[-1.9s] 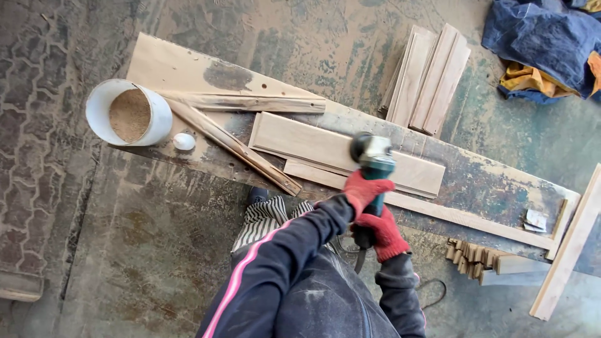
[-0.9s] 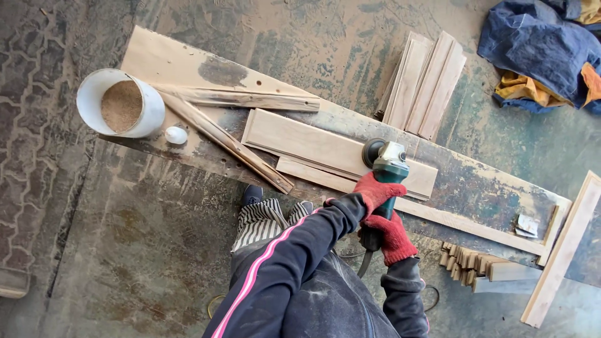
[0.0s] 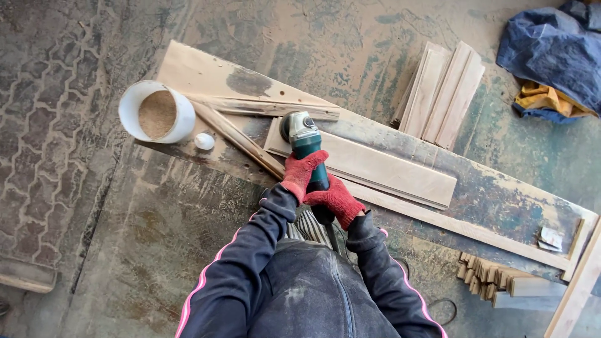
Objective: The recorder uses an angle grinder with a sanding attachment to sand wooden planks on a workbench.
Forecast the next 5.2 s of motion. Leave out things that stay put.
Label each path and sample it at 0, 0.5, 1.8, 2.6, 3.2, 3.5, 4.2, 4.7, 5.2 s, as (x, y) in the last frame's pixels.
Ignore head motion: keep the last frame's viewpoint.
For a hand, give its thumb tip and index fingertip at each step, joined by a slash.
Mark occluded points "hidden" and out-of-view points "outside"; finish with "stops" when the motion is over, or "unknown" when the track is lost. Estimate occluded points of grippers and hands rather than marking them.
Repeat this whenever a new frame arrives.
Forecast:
teal angle grinder with sanding disc: (309, 155) (416, 183) (363, 179) (409, 197) (340, 173) (378, 175) (346, 168) (280, 150) (356, 176)
left hand: (327, 153)/(312, 151) (432, 197)/(416, 185) (379, 191)/(365, 181) (427, 211)/(411, 198) (361, 179)/(343, 175) (396, 185)/(380, 175) (366, 174)/(352, 166) (300, 151)/(286, 152) (367, 190)/(363, 178)
right hand: (301, 205)/(310, 189) (390, 228)/(397, 215) (340, 231)/(351, 217) (378, 239)/(387, 227) (333, 223)/(340, 204) (358, 221)/(368, 207) (331, 214)/(339, 200) (271, 203)/(283, 190) (337, 225)/(344, 203)

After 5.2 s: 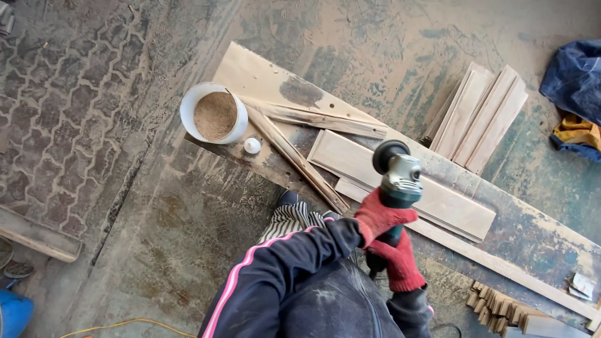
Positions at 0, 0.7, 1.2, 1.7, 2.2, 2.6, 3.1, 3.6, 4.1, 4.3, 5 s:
teal angle grinder with sanding disc: (397, 199) (382, 194) (355, 180) (354, 180) (383, 198) (359, 185) (331, 169) (349, 183) (335, 170) (344, 174) (361, 180)
left hand: (412, 217)/(405, 202) (400, 208)/(385, 194) (371, 192)/(362, 179) (371, 191)/(359, 179) (401, 215)/(387, 198) (377, 198)/(364, 186) (351, 179)/(338, 168) (359, 193)/(353, 183) (354, 178)/(341, 169) (363, 186)/(351, 175) (379, 194)/(367, 180)
right hand: (372, 245)/(379, 222) (358, 240)/(368, 226) (334, 224)/(345, 212) (332, 222)/(343, 210) (354, 241)/(365, 228) (332, 232)/(344, 218) (311, 216)/(323, 205) (325, 229)/(337, 216) (318, 216)/(330, 207) (324, 220)/(336, 211) (337, 222)/(349, 213)

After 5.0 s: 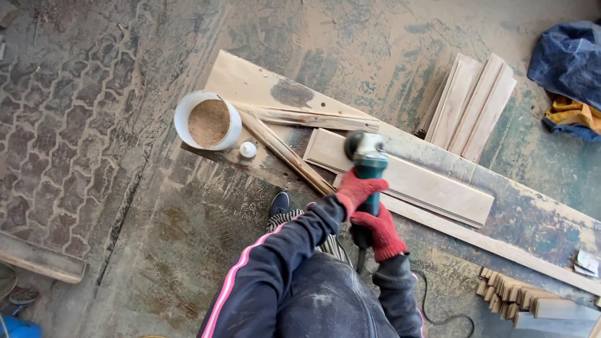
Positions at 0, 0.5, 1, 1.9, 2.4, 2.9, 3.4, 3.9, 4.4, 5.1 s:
teal angle grinder with sanding disc: (369, 174) (397, 189) (342, 167) (335, 179) (373, 191) (369, 178) (347, 172) (390, 193) (349, 175) (443, 215)
left hand: (388, 186)/(375, 173) (417, 206)/(402, 189) (361, 176)/(347, 167) (355, 189)/(341, 178) (395, 206)/(378, 190) (387, 190)/(373, 177) (364, 182)/(350, 171) (406, 208)/(391, 193) (359, 179)/(348, 174) (455, 226)/(438, 210)
right hand: (349, 218)/(359, 208) (366, 231)/(376, 219) (326, 217)/(336, 203) (320, 230)/(331, 215) (352, 234)/(361, 225) (351, 226)/(361, 216) (332, 223)/(342, 210) (361, 237)/(371, 226) (341, 225)/(349, 204) (423, 253)/(430, 243)

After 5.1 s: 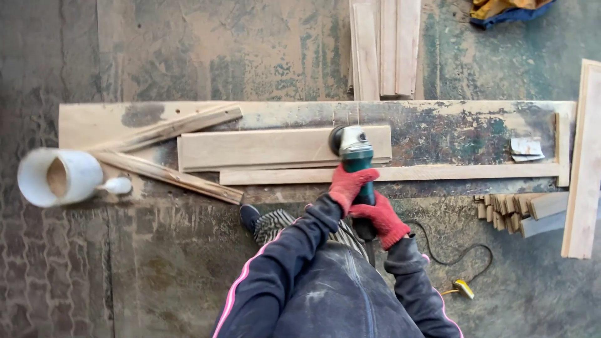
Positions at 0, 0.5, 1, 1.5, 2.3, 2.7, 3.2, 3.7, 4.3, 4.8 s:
teal angle grinder with sanding disc: (357, 167) (305, 167) (349, 167) (337, 173) (332, 174) (344, 172) (311, 175) (356, 161) (366, 160) (370, 162)
left hand: (374, 173)/(359, 164) (324, 167)/(310, 163) (368, 173)/(353, 164) (363, 179)/(344, 172) (355, 178)/(338, 171) (366, 180)/(349, 171) (332, 174)/(317, 172) (377, 168)/(361, 161) (389, 168)/(372, 158) (390, 170)/(375, 162)
right hand: (344, 212)/(353, 199) (307, 217)/(314, 199) (337, 213)/(346, 198) (334, 220)/(341, 202) (326, 220)/(333, 203) (337, 221)/(343, 206) (311, 223)/(317, 202) (344, 207)/(351, 196) (353, 206)/(360, 193) (353, 206)/(361, 195)

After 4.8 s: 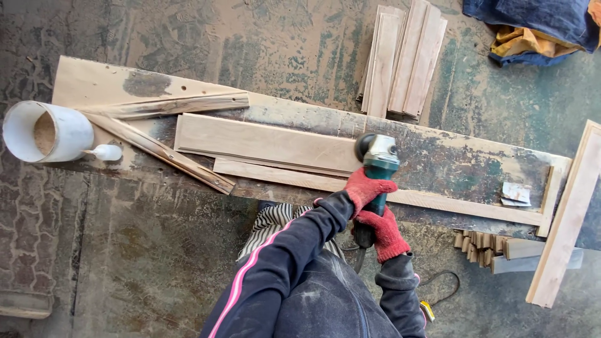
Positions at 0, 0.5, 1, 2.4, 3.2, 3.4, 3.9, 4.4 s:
teal angle grinder with sanding disc: (377, 176) (377, 176) (365, 173) (370, 171) (343, 166) (333, 166) (326, 172) (370, 181)
left hand: (397, 189)/(382, 176) (394, 191)/(380, 177) (384, 186)/(370, 174) (390, 184)/(376, 172) (364, 177)/(349, 163) (355, 175)/(340, 164) (348, 180)/(332, 173) (387, 196)/(371, 182)
right hand: (351, 217)/(361, 207) (346, 215)/(355, 206) (340, 220)/(349, 207) (348, 219)/(357, 206) (327, 214)/(335, 199) (317, 215)/(328, 197) (316, 225)/(324, 206) (344, 227)/(353, 215)

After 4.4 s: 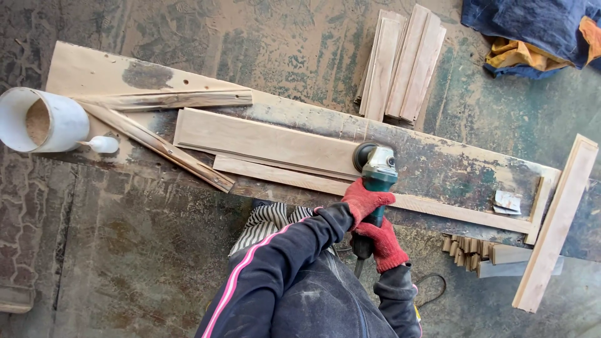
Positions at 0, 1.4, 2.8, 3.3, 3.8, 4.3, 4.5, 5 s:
teal angle grinder with sanding disc: (377, 185) (320, 178) (297, 175) (372, 189) (298, 163) (345, 171) (371, 185) (294, 174)
left hand: (394, 201)/(378, 186) (339, 186)/(325, 177) (319, 179)/(304, 173) (392, 205)/(376, 190) (318, 166)/(305, 159) (364, 182)/(350, 168) (389, 201)/(374, 186) (317, 178)/(304, 170)
right hand: (351, 230)/(359, 219) (311, 229)/(320, 209) (290, 229)/(298, 207) (346, 234)/(355, 223) (289, 218)/(297, 199) (327, 222)/(335, 207) (343, 234)/(351, 222) (284, 226)/(293, 209)

